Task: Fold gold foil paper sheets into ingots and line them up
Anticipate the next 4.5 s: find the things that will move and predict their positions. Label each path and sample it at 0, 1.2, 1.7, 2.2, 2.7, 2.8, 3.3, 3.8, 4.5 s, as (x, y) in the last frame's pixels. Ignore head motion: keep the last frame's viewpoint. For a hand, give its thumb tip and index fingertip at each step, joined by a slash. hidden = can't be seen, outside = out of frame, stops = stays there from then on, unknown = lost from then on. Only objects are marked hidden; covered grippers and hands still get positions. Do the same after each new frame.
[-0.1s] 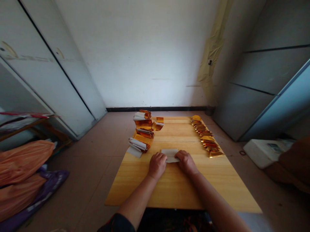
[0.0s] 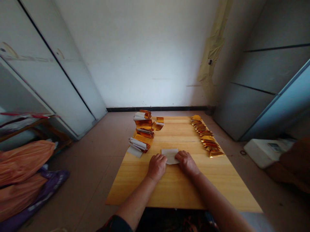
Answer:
left hand: (164, 161)/(166, 162) (169, 168)/(170, 163) (169, 168)/(170, 163) (169, 167)/(171, 162) (168, 168)/(170, 161) (168, 168)/(171, 159) (169, 167)/(171, 160) (171, 163)/(170, 164) (170, 161)/(170, 163)
right hand: (180, 159)/(176, 160) (173, 152)/(170, 149) (171, 158)/(171, 159) (171, 159)/(170, 158) (173, 161)/(171, 159) (175, 161)/(172, 159) (178, 167)/(176, 163) (177, 164)/(176, 164) (176, 161)/(176, 161)

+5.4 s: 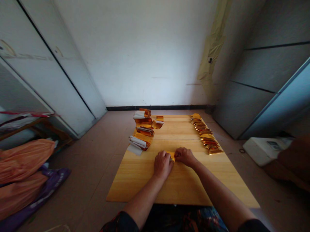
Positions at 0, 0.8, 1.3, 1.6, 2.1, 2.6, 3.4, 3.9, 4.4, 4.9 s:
left hand: (172, 161)/(170, 159) (167, 160)/(172, 161) (171, 165)/(173, 163) (172, 165)/(172, 162) (172, 164)/(171, 163) (172, 161)/(171, 162) (171, 160)/(171, 162) (169, 163)/(172, 163) (167, 165)/(172, 164) (170, 169)/(174, 162)

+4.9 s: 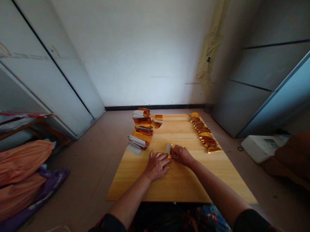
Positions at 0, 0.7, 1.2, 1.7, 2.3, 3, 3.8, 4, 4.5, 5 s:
left hand: (169, 167)/(173, 160) (172, 168)/(172, 162) (172, 168)/(172, 162) (170, 159)/(170, 161) (168, 158)/(168, 158) (169, 156)/(169, 158) (168, 158)/(168, 160) (168, 158)/(169, 160) (170, 161)/(172, 161) (171, 162)/(172, 161)
right hand: (172, 155)/(173, 156) (173, 155)/(174, 154) (173, 156)/(174, 154) (175, 153)/(174, 155) (176, 158)/(175, 159) (177, 157)/(177, 159) (178, 157)/(176, 159) (179, 157)/(177, 158) (178, 154)/(178, 155) (175, 152)/(177, 153)

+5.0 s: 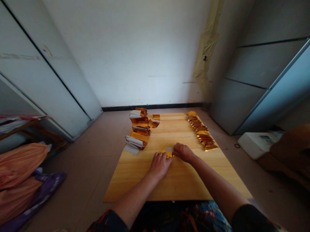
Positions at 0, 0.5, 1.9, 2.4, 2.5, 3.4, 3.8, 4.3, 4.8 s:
left hand: (169, 161)/(170, 160) (169, 161)/(170, 161) (169, 163)/(173, 158) (165, 156)/(167, 156) (164, 155)/(165, 154) (162, 160)/(165, 156) stops
right hand: (173, 151)/(175, 152) (176, 154)/(176, 154) (176, 152)/(176, 151) (173, 156)/(173, 157) (170, 163)/(170, 163) (166, 160)/(164, 162) (166, 160)/(165, 163) (166, 158)/(166, 159) (166, 157)/(166, 158)

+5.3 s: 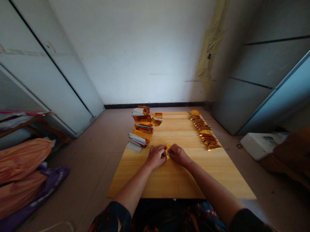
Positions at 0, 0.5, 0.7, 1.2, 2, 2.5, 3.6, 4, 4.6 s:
left hand: (165, 157)/(166, 157) (165, 157)/(166, 156) (165, 157)/(167, 155) (165, 157)/(166, 156) (168, 156)/(168, 154) (166, 154)/(166, 153) (167, 153)/(166, 153) (166, 152)/(166, 153) (166, 151)/(170, 150)
right hand: (172, 154)/(169, 154) (171, 157)/(168, 158) (169, 160)/(167, 161) (173, 153)/(170, 153) (171, 159)/(172, 162) (170, 156)/(169, 158) (172, 157)/(174, 156) (172, 153)/(173, 155) (178, 152)/(178, 153)

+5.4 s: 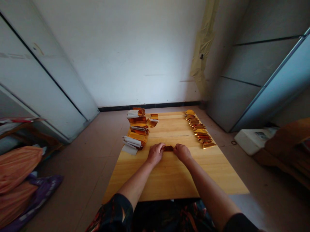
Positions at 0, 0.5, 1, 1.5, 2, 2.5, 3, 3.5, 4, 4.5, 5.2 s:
left hand: (161, 150)/(165, 146) (161, 150)/(165, 144) (161, 150)/(164, 143) (162, 150)/(164, 144) (162, 147)/(164, 144) (163, 148)/(165, 148) (166, 149)/(167, 150) (170, 155)/(169, 151) (161, 154)/(166, 153) (164, 149)/(166, 149) (162, 153)/(166, 153)

